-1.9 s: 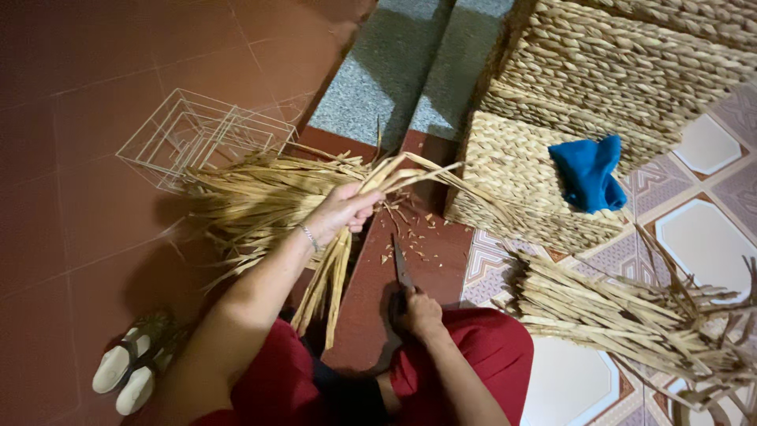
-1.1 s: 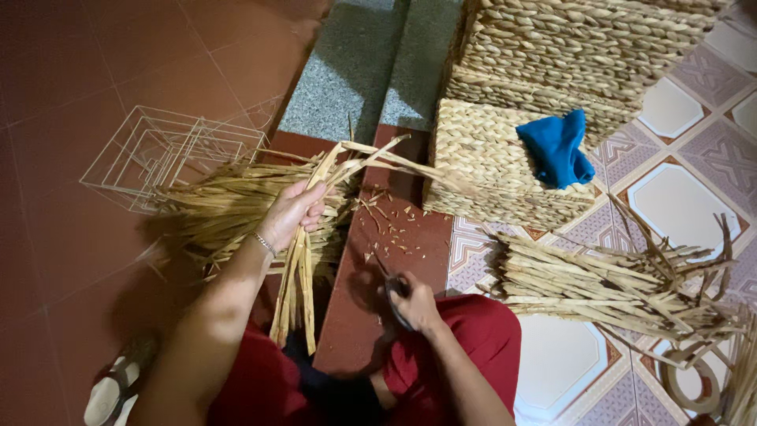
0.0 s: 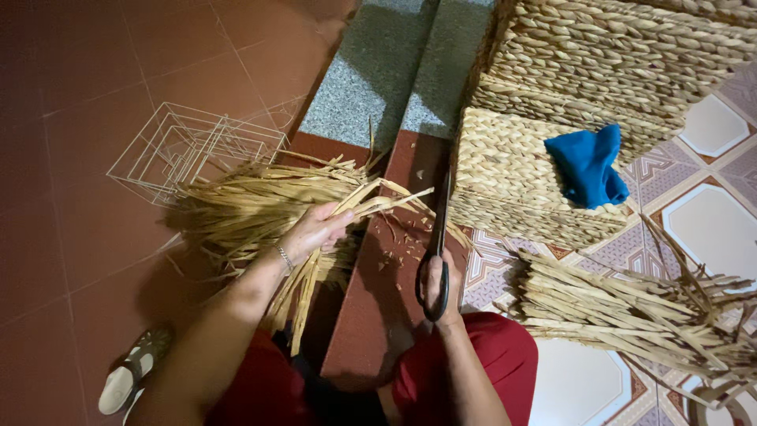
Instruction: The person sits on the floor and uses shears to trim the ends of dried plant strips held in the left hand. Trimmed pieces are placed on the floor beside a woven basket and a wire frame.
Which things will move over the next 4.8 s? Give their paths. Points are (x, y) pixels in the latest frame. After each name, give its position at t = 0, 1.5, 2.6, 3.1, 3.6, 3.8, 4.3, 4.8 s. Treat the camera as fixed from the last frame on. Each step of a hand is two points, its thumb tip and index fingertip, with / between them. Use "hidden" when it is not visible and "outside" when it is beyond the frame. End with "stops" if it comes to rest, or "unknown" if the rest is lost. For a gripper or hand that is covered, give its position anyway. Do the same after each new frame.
black-handled metal shears: (436, 247) (443, 264) (404, 281) (402, 290) stops
bunch of long dried plant strips: (332, 225) (261, 207) (310, 203) (414, 265) (514, 322) (596, 342) (664, 346) (651, 344)
left hand: (350, 213)/(355, 220) (269, 203)/(279, 216) (317, 201)/(328, 198) (392, 288)/(395, 269) (371, 300)/(381, 286) (405, 303)/(406, 295) (512, 330)/(531, 280) (394, 290)/(398, 268)
right hand: (433, 259)/(427, 256) (446, 270)/(432, 273) (403, 295)/(411, 271) (427, 268)/(417, 253) (548, 321)/(537, 312) (654, 345)/(639, 337) outside/(751, 377) (745, 378)/(744, 382)

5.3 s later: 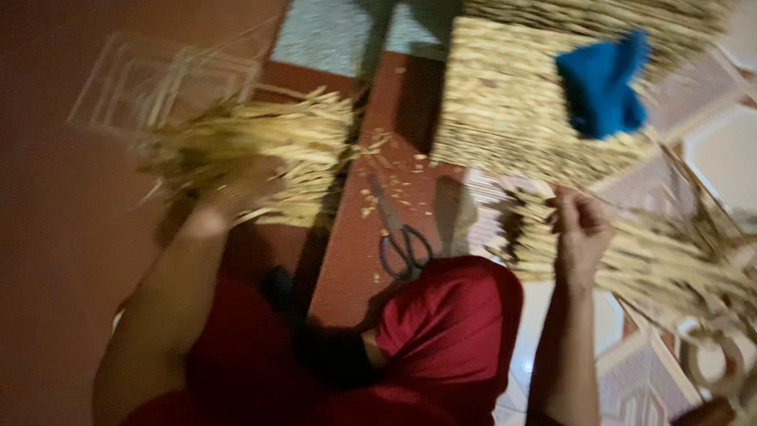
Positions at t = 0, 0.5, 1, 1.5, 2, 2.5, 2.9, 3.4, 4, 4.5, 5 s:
bunch of folded dried plant strips: hidden hidden hidden hidden hidden hidden (300, 185) (315, 155) (350, 204) (356, 204) (358, 208)
left hand: (291, 183)/(288, 171) (274, 179)/(280, 173) (284, 142)/(293, 115) (286, 149)/(287, 139) (290, 215)/(299, 201) (300, 205)/(302, 197) (300, 188)/(293, 173) (325, 159)/(311, 156) (357, 202)/(352, 200) (366, 213)/(345, 195) (370, 207)/(362, 205)
right hand: (567, 198)/(564, 197) (446, 188)/(444, 188) (432, 193)/(429, 196) (427, 195)/(426, 197) (428, 196)/(427, 198) (427, 195)/(426, 197) (426, 194)/(425, 196) (388, 200)/(386, 194) (373, 199)/(368, 190) (401, 180)/(395, 173) (399, 182)/(394, 178)

